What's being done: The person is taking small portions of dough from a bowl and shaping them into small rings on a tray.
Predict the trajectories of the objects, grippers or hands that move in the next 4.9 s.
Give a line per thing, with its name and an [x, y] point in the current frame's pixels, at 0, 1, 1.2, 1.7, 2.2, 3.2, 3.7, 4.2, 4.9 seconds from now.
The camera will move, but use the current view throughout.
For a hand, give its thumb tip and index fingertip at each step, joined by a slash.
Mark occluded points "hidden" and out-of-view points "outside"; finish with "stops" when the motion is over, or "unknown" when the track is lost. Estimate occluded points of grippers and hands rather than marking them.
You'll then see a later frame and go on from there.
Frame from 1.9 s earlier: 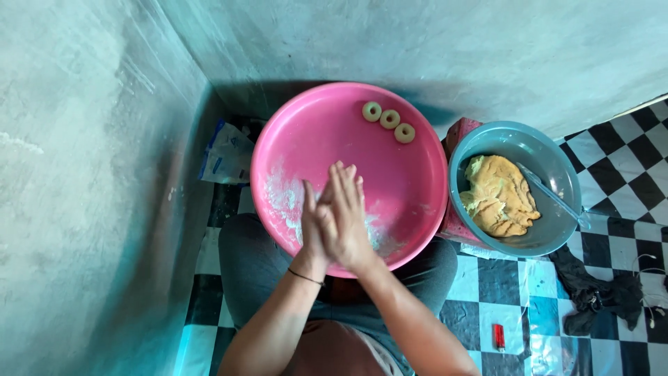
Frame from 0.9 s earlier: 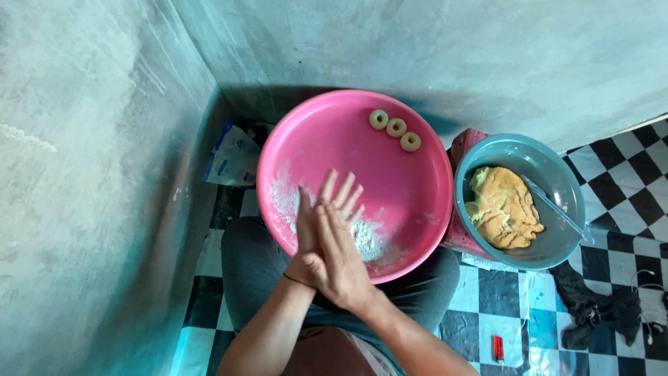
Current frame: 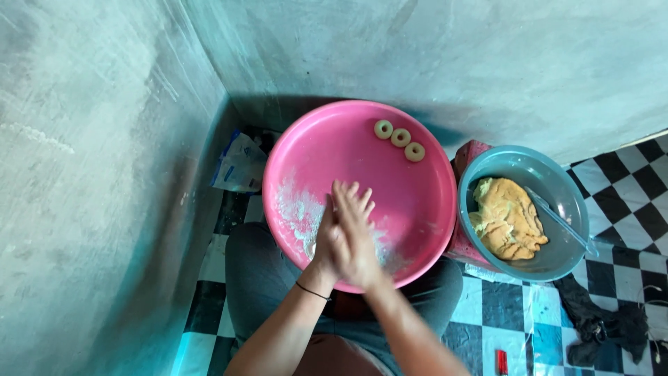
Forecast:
small piece of dough: hidden hidden hidden hidden hidden [351, 237] [353, 226] [355, 216] hidden
left hand: [325, 194]/[354, 181] [347, 206]/[372, 204] [309, 207]/[344, 187] [355, 218]/[373, 221] [331, 210]/[354, 196] [343, 196]/[363, 184] [329, 208]/[355, 189] [352, 199]/[347, 171] [339, 205]/[359, 197]
right hand: [333, 230]/[334, 187] [348, 208]/[339, 175] [316, 243]/[322, 202] [366, 193]/[378, 167] [331, 233]/[329, 198] [345, 202]/[340, 170] [341, 227]/[354, 192] [368, 182]/[369, 155] [353, 201]/[365, 170]

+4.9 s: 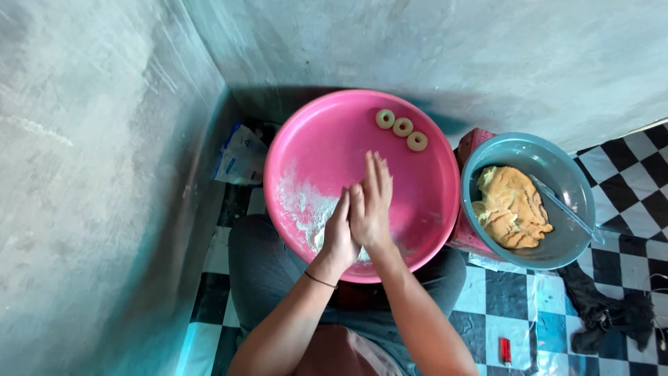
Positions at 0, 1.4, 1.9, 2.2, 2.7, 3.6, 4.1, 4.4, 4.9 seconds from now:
left hand: [339, 192]/[360, 184] [369, 184]/[349, 152] [369, 180]/[349, 150] [367, 178]/[348, 148] [370, 177]/[348, 148] stops
right hand: [353, 187]/[366, 156] [386, 211]/[386, 180] [377, 207]/[387, 183] [374, 195]/[384, 173] [376, 213]/[386, 190] [390, 196]/[397, 177] [371, 193]/[381, 173] [381, 185]/[380, 177] [391, 198]/[398, 178]

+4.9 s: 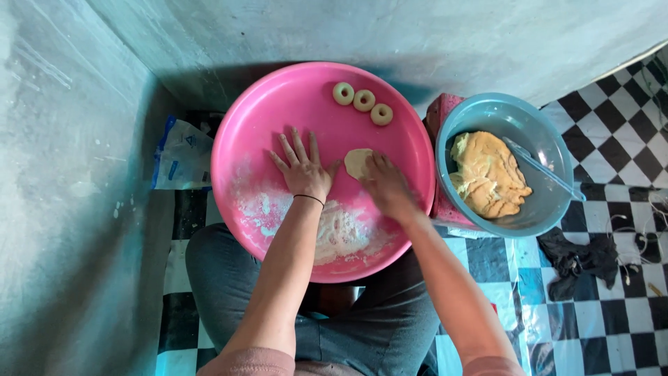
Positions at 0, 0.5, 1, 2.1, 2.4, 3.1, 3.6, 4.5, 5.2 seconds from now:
blue bowl with dough and utensil: [504, 165] [504, 165] [504, 165] [504, 165] [504, 165] [504, 165] [504, 165] [513, 131] [514, 127]
right hand: [362, 181]/[367, 158] [369, 161]/[370, 153] [370, 157]/[369, 141] [349, 166]/[359, 143] [356, 189]/[351, 165] [373, 176]/[376, 151] [366, 173]/[367, 151] [538, 180]/[536, 172] [356, 179]/[354, 163]

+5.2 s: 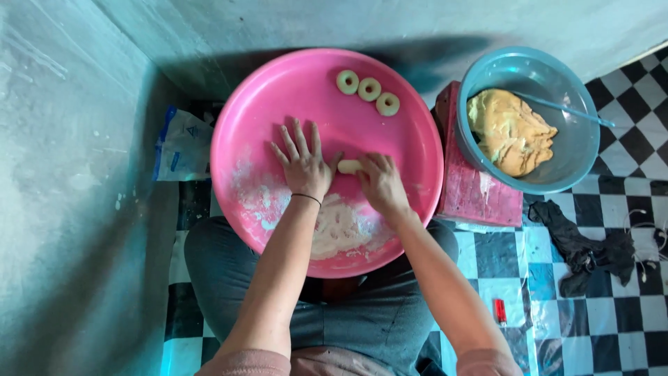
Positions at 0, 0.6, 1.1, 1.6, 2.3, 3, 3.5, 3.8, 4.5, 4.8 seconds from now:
small piece of dough: [354, 166] [359, 162] [363, 158] [365, 167] [368, 180] [387, 167] [402, 157] [374, 167] [368, 171] [365, 170]
right hand: [358, 174]/[356, 157] [368, 166]/[365, 145] [359, 165]/[360, 147] [353, 174]/[346, 156] [361, 186]/[365, 173] [358, 156]/[364, 133] [395, 156]/[402, 137] [388, 170]/[388, 149] [358, 181]/[363, 164] [354, 186]/[360, 163]

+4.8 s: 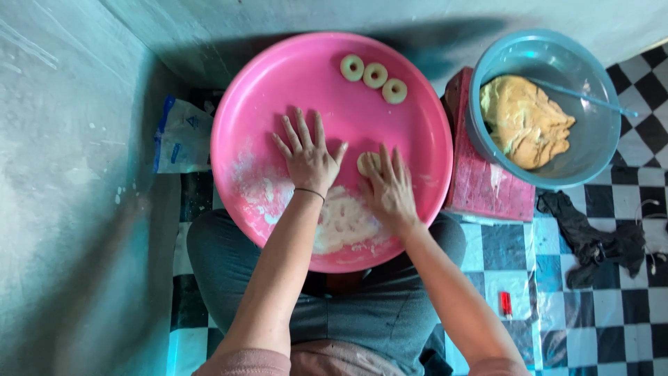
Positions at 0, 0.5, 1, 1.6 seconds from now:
left hand: [345, 144]/[318, 115] [344, 145]/[317, 116] [343, 144]/[315, 115] [362, 196]/[363, 166]
right hand: [358, 181]/[364, 157] [368, 187]/[377, 159] [356, 198]/[358, 171] [385, 176]/[376, 161]

